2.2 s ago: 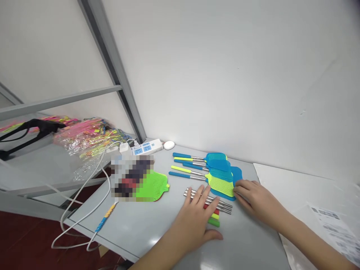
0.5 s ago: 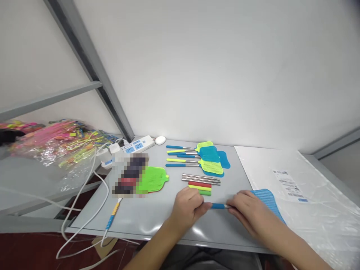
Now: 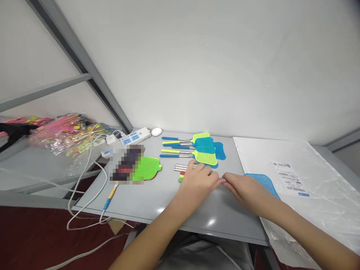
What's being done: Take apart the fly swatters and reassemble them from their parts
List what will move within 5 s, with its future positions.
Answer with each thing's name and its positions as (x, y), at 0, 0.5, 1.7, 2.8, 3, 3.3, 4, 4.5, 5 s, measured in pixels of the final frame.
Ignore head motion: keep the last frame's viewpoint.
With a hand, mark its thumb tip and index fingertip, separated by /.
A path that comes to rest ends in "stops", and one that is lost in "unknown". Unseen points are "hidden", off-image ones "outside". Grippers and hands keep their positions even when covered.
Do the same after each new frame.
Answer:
blue fly swatter head: (263, 184) (269, 164) (291, 166) (276, 174) (276, 174) (277, 174) (211, 119) (198, 114) (179, 137)
metal telescopic rod: hidden hidden (234, 174) (228, 174) (227, 174) (228, 175) (184, 170) (206, 161) (200, 156)
blue handle grip: hidden hidden (200, 201) (194, 186) stops
left hand: (223, 180)/(212, 181) (233, 162)/(221, 159) (196, 200)/(198, 200) (190, 188)/(190, 188) (190, 187)/(191, 185) (190, 187)/(190, 180) (186, 183)/(193, 181) (188, 164)/(194, 163) (177, 138)/(180, 138)
right hand: (225, 184)/(229, 190) (232, 162)/(233, 168) (258, 174)/(246, 170) (239, 177)/(235, 172) (239, 177)/(235, 172) (242, 177)/(235, 172) (199, 176)/(185, 170) (200, 153)/(194, 160) (199, 158)/(200, 167)

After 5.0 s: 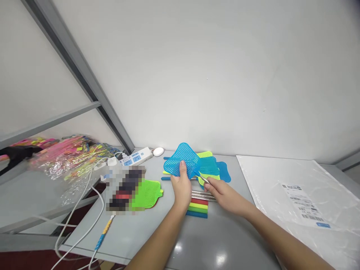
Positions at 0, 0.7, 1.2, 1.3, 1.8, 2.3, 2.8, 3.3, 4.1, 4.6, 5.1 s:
blue fly swatter head: (183, 160) (195, 170) (188, 178) (187, 180) (159, 206) (129, 204) (127, 204) (139, 197) (147, 194) stops
metal telescopic rod: (206, 181) (241, 188) (278, 196) (287, 196) (222, 194) (170, 193) (177, 191) (194, 192) (234, 195) (212, 181) (202, 187)
left hand: (181, 162)/(184, 161) (194, 171)/(195, 167) unknown
right hand: (205, 184)/(206, 194) (213, 181)/(214, 187) (233, 187)/(225, 182) (241, 187)/(231, 180) (191, 209)/(178, 202) (163, 195)/(153, 195) (160, 205)/(160, 197) (211, 184)/(218, 197) (242, 176)/(244, 192) (225, 174)/(217, 178) (217, 193)/(214, 192)

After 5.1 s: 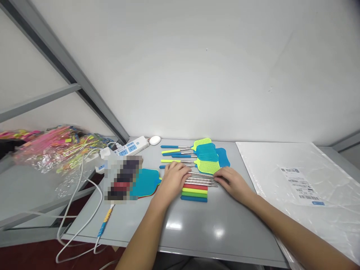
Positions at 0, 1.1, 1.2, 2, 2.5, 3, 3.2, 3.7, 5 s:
left hand: (190, 173)/(193, 174) (174, 175)/(177, 178) (174, 174)/(178, 178) (172, 171)/(178, 167) (184, 187)/(179, 173) (183, 185)/(179, 171) (185, 185)/(180, 170) (184, 185)/(178, 170) (188, 212)/(176, 191)
right hand: (216, 178)/(213, 178) (219, 176)/(218, 178) (219, 176)/(218, 178) (223, 172)/(225, 177) (225, 189)/(221, 175) (226, 185)/(231, 173) (225, 183)/(228, 171) (219, 186)/(225, 172) (220, 215)/(226, 193)

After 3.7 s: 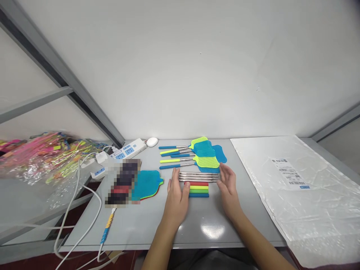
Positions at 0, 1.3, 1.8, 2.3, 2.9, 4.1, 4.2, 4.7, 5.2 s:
blue fly swatter head: (203, 149) (203, 149) (203, 149) (203, 149) (221, 131) (262, 190) (260, 189) (242, 192) (237, 195)
metal swatter handle with blue grip: hidden (184, 158) (184, 158) (185, 154) (185, 151) (209, 181) (208, 178) (196, 168) (190, 168)
left hand: (186, 183)/(179, 169) (192, 208)/(178, 189) (175, 155)/(176, 152) (185, 153)/(185, 153) (194, 150)/(193, 149) (228, 188)/(232, 187) (225, 185)/(230, 185) (208, 177)/(214, 183) (207, 180)/(212, 182)
right hand: (220, 179)/(223, 166) (222, 208)/(226, 187) (221, 207)/(224, 188) (220, 206)/(224, 188) (222, 207)/(225, 188) (255, 194)/(254, 190) (258, 194)/(255, 191) (243, 203)/(244, 196) (262, 189)/(246, 183)

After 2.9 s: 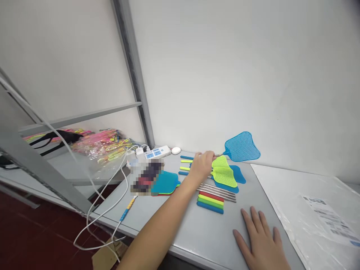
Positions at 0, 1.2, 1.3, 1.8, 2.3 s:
blue fly swatter head: (241, 147) (288, 219) (285, 218) (262, 214) (256, 218)
metal swatter handle with blue grip: (206, 157) (225, 192) (225, 188) (214, 174) (208, 173)
left hand: (214, 157)/(213, 158) (246, 203)/(250, 203) (243, 199)/(248, 199) (225, 185)/(230, 192) (224, 186)/(229, 191)
right hand: (237, 230)/(242, 211) (277, 214)/(276, 213) (281, 215)/(278, 214) (263, 223)/(264, 217) (287, 214)/(268, 206)

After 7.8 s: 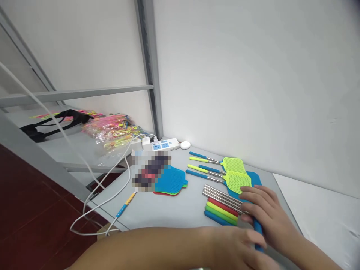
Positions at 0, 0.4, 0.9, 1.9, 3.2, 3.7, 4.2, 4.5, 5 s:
metal swatter handle with blue grip: (259, 232) (254, 197) (252, 197) (262, 210) (263, 218) (261, 216) (262, 226) (262, 233) (263, 247)
left hand: outside (240, 190)/(237, 192) (238, 192)/(246, 195) (257, 213)/(248, 210) (246, 214)/(245, 219) (251, 213)/(242, 219) (265, 220)/(261, 220) (257, 242)/(253, 241) (225, 251)/(241, 250)
right hand: (247, 211)/(243, 210) (272, 207)/(266, 202) (266, 205)/(261, 202) (268, 214)/(260, 207) (272, 224)/(269, 226) (268, 220)/(272, 223) (279, 226)/(287, 247) (280, 251)/(279, 268) (268, 256)/(265, 262)

